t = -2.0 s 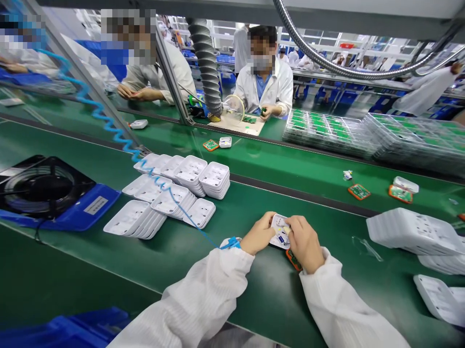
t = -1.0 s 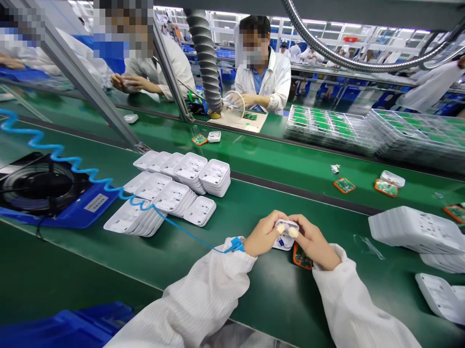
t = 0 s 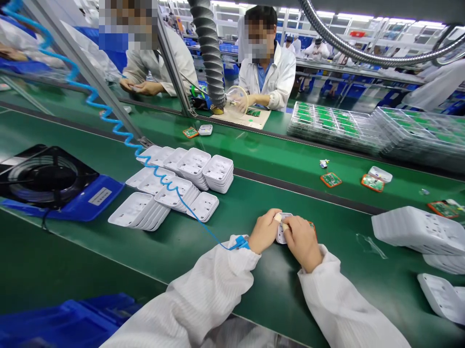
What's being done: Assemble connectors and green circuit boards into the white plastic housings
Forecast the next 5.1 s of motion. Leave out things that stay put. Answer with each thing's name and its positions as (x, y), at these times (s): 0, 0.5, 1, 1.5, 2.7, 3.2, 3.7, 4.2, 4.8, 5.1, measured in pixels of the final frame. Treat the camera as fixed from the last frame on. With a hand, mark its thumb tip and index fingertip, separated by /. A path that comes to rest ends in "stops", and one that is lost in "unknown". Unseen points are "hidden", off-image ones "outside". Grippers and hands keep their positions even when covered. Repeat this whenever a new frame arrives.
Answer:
white plastic housing: (283, 228) (283, 228) (288, 226) (290, 230) (266, 135) (256, 129) stops
orange-rimmed green circuit board with wired connector: (312, 228) (307, 225) (307, 225) (307, 225) (261, 156) (247, 139) stops
orange-rimmed green circuit board with wired connector: (331, 180) (331, 180) (331, 180) (331, 180) (331, 180) (301, 213) (279, 236) (285, 239) (282, 241) (281, 241)
left hand: (278, 216)/(284, 213) (278, 217)/(282, 212) (276, 217)/(283, 210) (277, 216)/(284, 211) (264, 203)/(264, 192) (268, 210)/(271, 199) (269, 213)/(273, 209) (281, 215)/(282, 213) (284, 223)/(287, 220) (283, 223)/(288, 221)
right hand: (288, 226)/(284, 227) (283, 227)/(280, 232) (287, 232)/(287, 232) (285, 232)/(285, 233) (280, 159)/(289, 155) unknown

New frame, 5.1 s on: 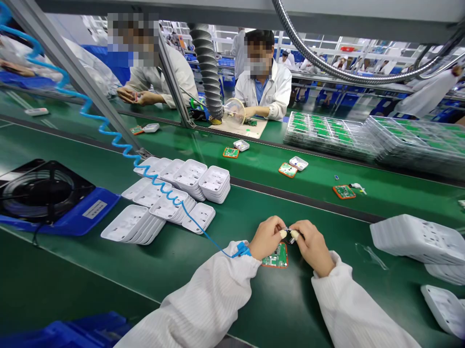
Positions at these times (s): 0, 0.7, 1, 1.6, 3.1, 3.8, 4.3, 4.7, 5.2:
orange-rimmed green circuit board with wired connector: (275, 255) (272, 258) (271, 260) (273, 261) (296, 268) (299, 268) (300, 270) (306, 241) (301, 248)
white plastic housing: (199, 217) (199, 217) (199, 217) (214, 212) (281, 239) (282, 243) (282, 247) (277, 238) (279, 239)
left hand: (280, 234)/(285, 231) (278, 234)/(282, 234) (276, 234)/(281, 235) (226, 220)/(225, 220) (273, 238)/(281, 223) (275, 241)/(282, 225) (277, 237)/(282, 233) (273, 226)/(275, 225) (273, 229)/(278, 225)
right hand: (295, 231)/(290, 232) (291, 233)/(285, 235) (286, 233)/(281, 235) (278, 231)/(283, 233) (292, 237)/(288, 235) (293, 238)/(288, 237) (288, 237)/(285, 233) (281, 240)/(279, 239) (282, 238)/(280, 241)

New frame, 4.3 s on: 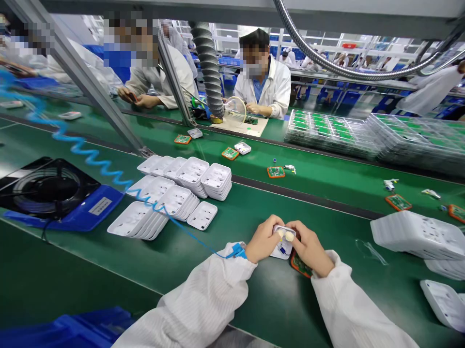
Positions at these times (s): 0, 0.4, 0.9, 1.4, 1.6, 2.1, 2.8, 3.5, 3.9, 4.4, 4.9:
orange-rimmed green circuit board with wired connector: (301, 264) (307, 236) (302, 242) stops
white plastic housing: (283, 243) (277, 234) (279, 235) (278, 235) (278, 236) (270, 234) (256, 226) (271, 238) (270, 232) (275, 237) (275, 236)
orange-rimmed green circuit board with wired connector: (276, 172) (276, 172) (276, 172) (276, 172) (276, 172) (276, 172) (232, 160) (296, 200) (296, 200) (297, 199) (324, 232)
orange-rimmed green circuit board with wired connector: (398, 203) (398, 203) (398, 203) (398, 203) (398, 203) (398, 203) (398, 203) (327, 183) (335, 196) (346, 217) (361, 243)
left hand: (279, 232)/(283, 229) (274, 222)/(276, 221) (274, 225)/(279, 221) (274, 225)/(279, 220) (274, 225)/(279, 220) (268, 233)/(274, 223) (269, 234)/(278, 225) (270, 238)/(279, 227) (271, 237)/(279, 227) (272, 237)/(280, 226) (271, 233)/(277, 221)
right hand: (289, 233)/(287, 228) (283, 235)/(280, 234) (283, 234)/(281, 237) (283, 233)/(281, 237) (283, 234)/(280, 239) (278, 204)/(275, 203) (253, 165)/(254, 165) (332, 190)/(337, 184) unknown

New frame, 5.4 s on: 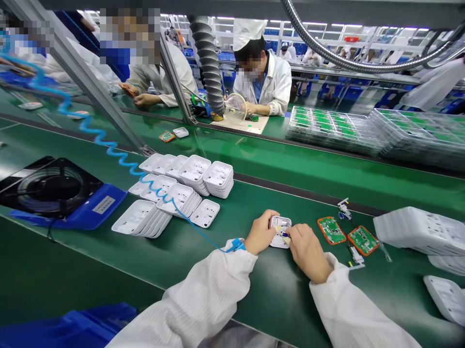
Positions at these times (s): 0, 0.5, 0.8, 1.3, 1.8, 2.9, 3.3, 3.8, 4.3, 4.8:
orange-rimmed green circuit board with wired connector: (305, 245) (306, 253) (306, 259) (239, 157) stops
white plastic housing: (280, 232) (283, 231) (284, 230) (247, 148) stops
orange-rimmed green circuit board with wired connector: (331, 229) (331, 229) (331, 229) (331, 229) (287, 255) (287, 252) (286, 251) (281, 255) (275, 244) (300, 255)
white plastic housing: (205, 213) (205, 213) (205, 213) (205, 213) (205, 213) (205, 213) (205, 213) (205, 213) (210, 210) (267, 219)
left hand: (272, 230)/(280, 217) (274, 233)/(285, 220) (273, 232)/(287, 222) (270, 214)/(268, 204) (274, 225)/(278, 221) (291, 231)/(293, 227) (286, 232)/(291, 230) (284, 229)/(288, 229) (218, 216)/(216, 215) (264, 216)/(265, 212)
right hand: (291, 237)/(287, 236) (291, 237)/(285, 225) (290, 238)/(287, 230) (320, 189)/(325, 182) (293, 260)/(289, 244) (306, 229)/(298, 229) (302, 230)/(295, 232) (294, 228)/(289, 230) (285, 222)/(293, 224) (299, 231)/(298, 226)

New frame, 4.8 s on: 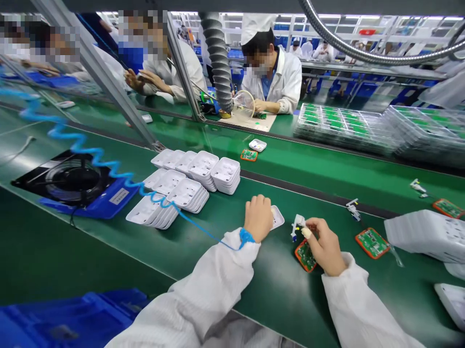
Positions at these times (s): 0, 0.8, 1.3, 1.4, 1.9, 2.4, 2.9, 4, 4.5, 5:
orange-rimmed green circuit board with wired connector: (306, 255) (309, 259) (318, 239) (318, 239) (318, 239) (318, 239) hidden (305, 198) (273, 146) (273, 146)
white plastic housing: (273, 217) (296, 237) (291, 232) (292, 232) (291, 231) (292, 234) (292, 234) (297, 173) (286, 143) (286, 143)
orange-rimmed green circuit board with wired connector: (448, 208) (448, 208) (448, 208) (448, 208) (448, 208) (448, 208) (448, 208) (448, 208) (340, 181) (322, 187)
left hand: (270, 214)/(271, 210) (288, 228)/(290, 222) (284, 220)/(286, 219) (284, 221)/(287, 220) (285, 221)/(287, 220) (285, 224)/(287, 221) (282, 222)/(285, 219) (276, 214)/(275, 201) (286, 228)/(291, 213) (287, 229)/(292, 217)
right hand: (305, 231)/(305, 226) (302, 231)/(300, 223) (291, 235)/(288, 235) (292, 234)/(289, 235) (294, 232)/(290, 234) (292, 234)/(289, 239) (293, 239)/(292, 235) (299, 186)/(302, 181) (337, 184)/(349, 183) unknown

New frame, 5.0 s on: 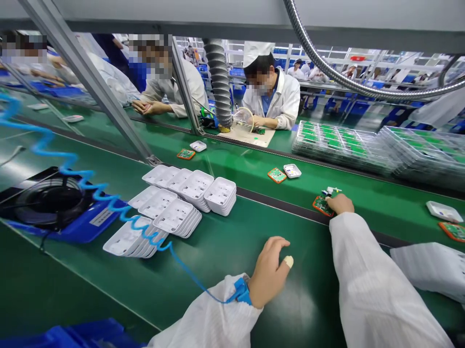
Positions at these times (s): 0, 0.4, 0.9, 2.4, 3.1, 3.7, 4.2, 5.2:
orange-rimmed green circuit board with wired connector: (325, 216) (303, 228) (291, 310) (306, 325) (298, 315) (297, 314) (275, 293) (300, 294)
white plastic housing: (174, 216) (174, 216) (174, 216) (174, 216) (174, 216) (174, 216) (174, 216) (287, 262)
left hand: (286, 260)/(292, 246) (277, 251)/(284, 240) (272, 250)/(278, 248) (308, 275)/(313, 275) (302, 281)/(307, 277) (299, 280)/(305, 282) (264, 236)/(265, 226) (279, 243)/(284, 243)

